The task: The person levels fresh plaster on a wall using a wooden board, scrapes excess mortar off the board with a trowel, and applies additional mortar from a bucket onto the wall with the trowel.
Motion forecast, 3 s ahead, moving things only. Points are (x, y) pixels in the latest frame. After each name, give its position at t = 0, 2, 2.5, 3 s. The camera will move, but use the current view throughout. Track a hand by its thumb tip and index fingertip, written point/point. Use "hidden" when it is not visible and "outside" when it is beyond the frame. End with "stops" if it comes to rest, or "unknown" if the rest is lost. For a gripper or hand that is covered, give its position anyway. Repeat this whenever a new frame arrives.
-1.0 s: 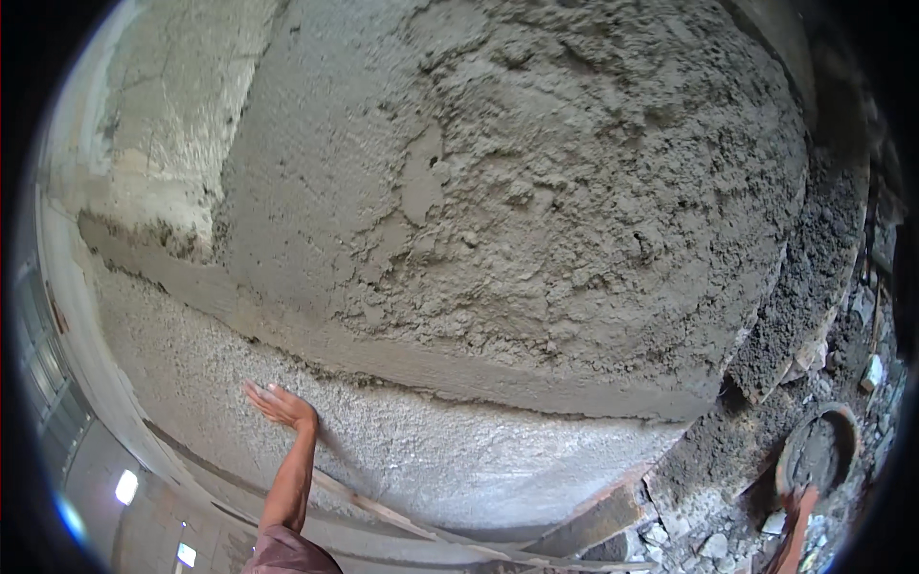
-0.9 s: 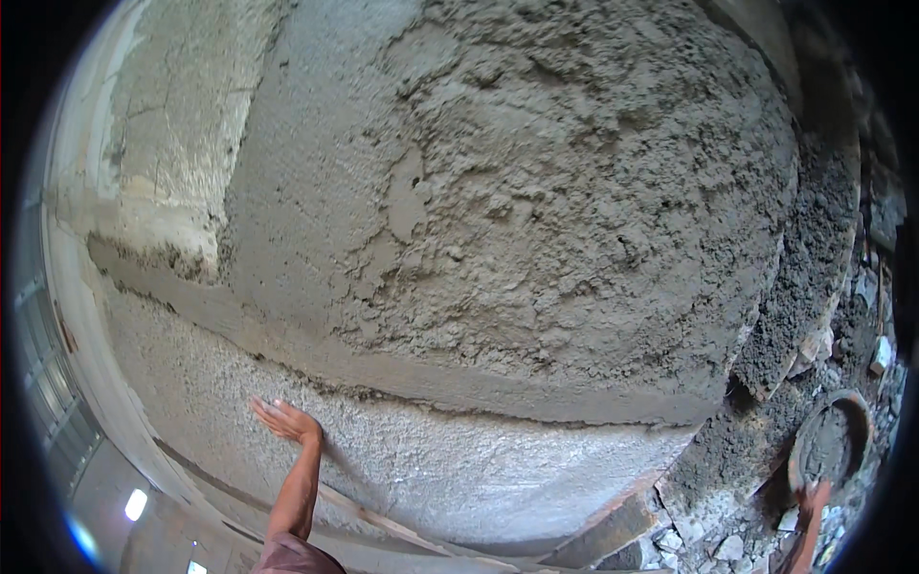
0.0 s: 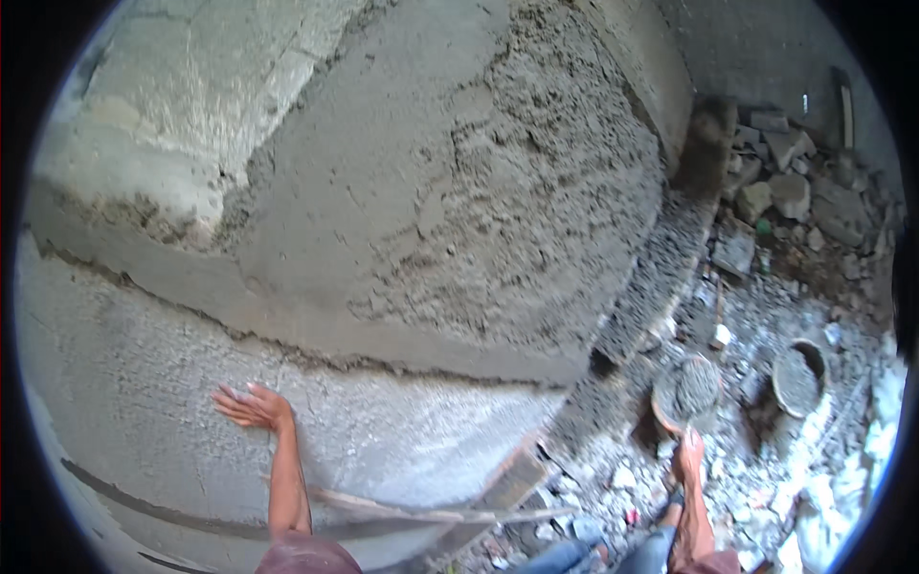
right hand: (682, 432)/(679, 429) (701, 436)/(708, 440) (678, 428)/(685, 429) (681, 425)/(681, 427)

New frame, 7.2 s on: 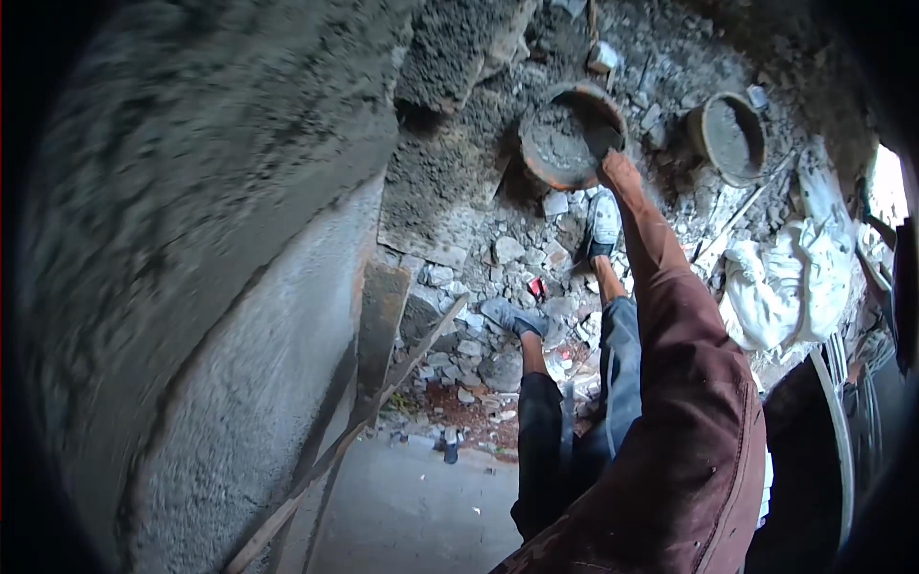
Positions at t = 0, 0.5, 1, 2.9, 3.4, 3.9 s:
metal trowel with wooden handle: (605, 145) (553, 155) (555, 178) (570, 145) (562, 151) (738, 201)
right hand: (602, 158)/(608, 161) (548, 177)/(553, 174) (557, 207)/(554, 196) (570, 160)/(575, 160) (574, 189)/(579, 180) (713, 256)/(698, 255)

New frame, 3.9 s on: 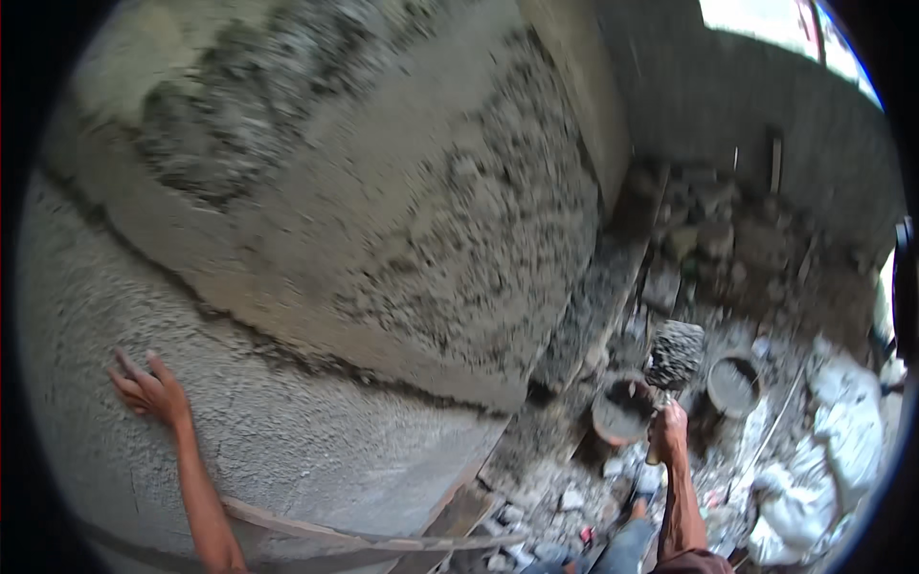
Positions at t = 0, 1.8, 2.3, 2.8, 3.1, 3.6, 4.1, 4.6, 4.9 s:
metal trowel with wooden handle: (672, 372) (626, 422) (615, 418) (665, 387) (845, 233) (480, 7) (664, 182) (742, 344) (629, 416)
right hand: (667, 402)/(663, 408) (621, 431)/(627, 434) (614, 440)/(619, 436) (641, 415)/(637, 415) (814, 247)/(813, 240) (497, 38)/(495, 30) (722, 437)/(725, 438) (687, 383)/(694, 385) (602, 449)/(609, 445)

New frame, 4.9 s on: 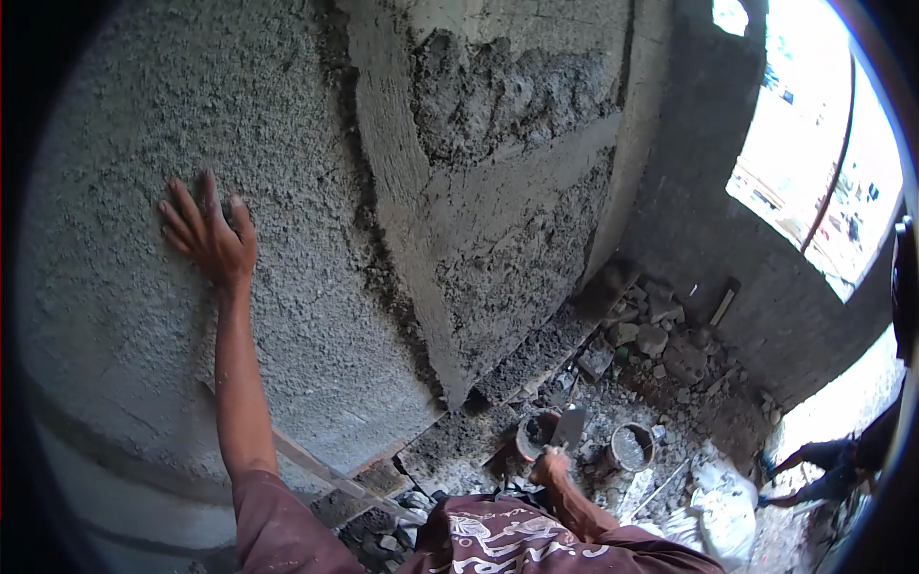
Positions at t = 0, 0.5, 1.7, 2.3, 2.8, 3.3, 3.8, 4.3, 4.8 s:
metal trowel with wooden handle: (564, 433) (473, 171) (477, 225) (450, 198) (541, 185) (506, 309) (564, 416) (595, 477) (612, 430)
left hand: (236, 195)/(207, 166) (234, 216)/(218, 182) (179, 245)/(149, 222) (181, 250)/(153, 225) (180, 252)/(153, 227) (185, 250)/(156, 225) (169, 253)/(158, 266) (432, 394)/(429, 378) (424, 563)/(415, 567)
right hand: (538, 451)/(543, 451) (423, 191)/(440, 190) (458, 277)/(469, 264) (415, 222)/(420, 227) (501, 242)/(504, 221) (449, 337)/(461, 332) (577, 535)/(585, 539) (589, 486)/(587, 491) (604, 456)/(613, 456)

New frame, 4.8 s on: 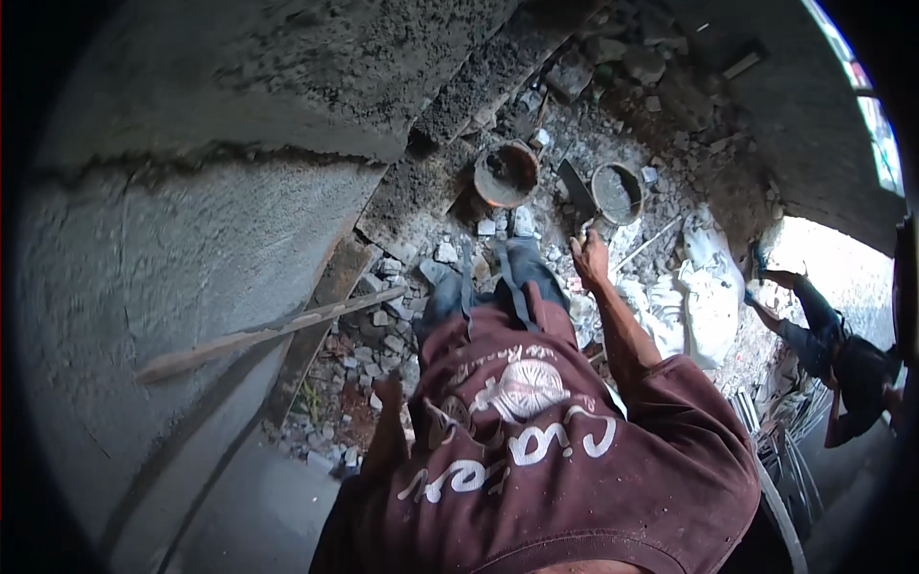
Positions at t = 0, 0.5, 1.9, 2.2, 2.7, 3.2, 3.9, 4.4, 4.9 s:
metal trowel with wooden handle: (580, 198) (523, 184) (510, 201) (523, 193) (538, 204) (486, 220) (604, 168) (855, 129) (206, 86)
orange mortar bucket: (505, 174) (505, 174) (505, 174) (505, 174) (504, 184) (488, 201) (377, 230) (356, 268) (355, 313)
left hand: (397, 368)/(391, 372) (447, 244)/(442, 242) (453, 231)/(451, 231) (468, 185)/(453, 174) (499, 185)/(494, 176) (466, 213)/(464, 200) (357, 260)/(344, 243) (350, 303)/(339, 297) (370, 351)/(353, 343)
right hand: (569, 235)/(581, 233) (534, 208)/(539, 203) (527, 218)/(530, 212) (534, 220)/(539, 219) (549, 224)/(556, 225) (495, 241)/(497, 232) (571, 249)/(556, 211) outside (204, 149)/(201, 146)

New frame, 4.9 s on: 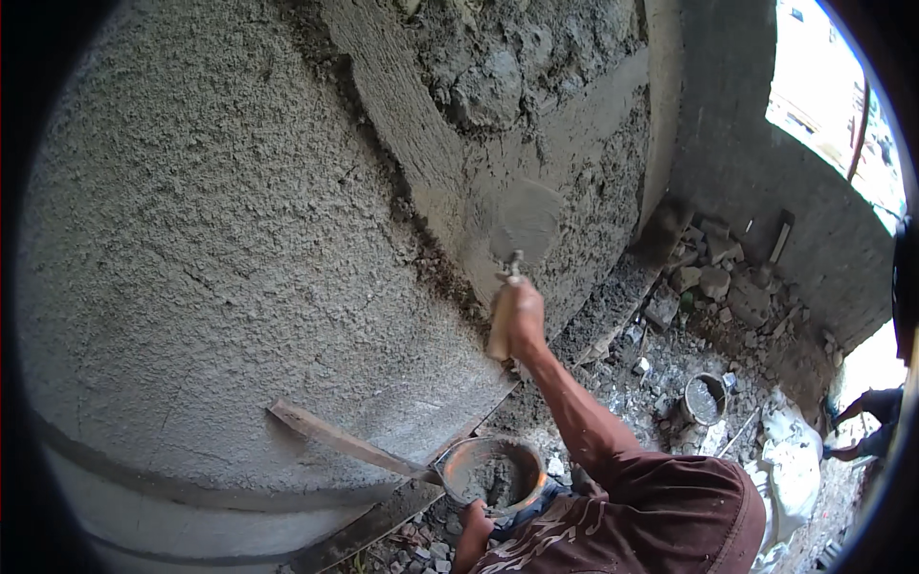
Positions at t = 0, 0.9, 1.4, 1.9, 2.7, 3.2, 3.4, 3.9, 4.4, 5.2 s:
metal trowel with wooden handle: (520, 241) (402, 198) (392, 163) (422, 258) (547, 371) (538, 428) (530, 441) (725, 268) (468, 170) (379, 189)
orange mortar bucket: (492, 476) (490, 451) (469, 466) (475, 466) (508, 418) (536, 403) (535, 411) (500, 424) (481, 460) (495, 431)
left hand: (494, 513)/(481, 503) (487, 488)/(480, 476) (480, 501)/(463, 486) (489, 501)/(472, 494) (492, 449)/(476, 444) (517, 436)/(505, 426) (509, 446)/(493, 436) (473, 452)/(461, 437) (468, 484)/(459, 478) (502, 459)/(494, 452)
right hand: (508, 274)/(494, 275) (415, 224)/(416, 249) (422, 188)/(418, 214) (451, 271)/(456, 285) (587, 378)/(587, 372) (560, 445)/(558, 443) (561, 460)/(554, 461) (680, 316)/(678, 305) (476, 211)/(478, 213) (425, 191)/(431, 202)

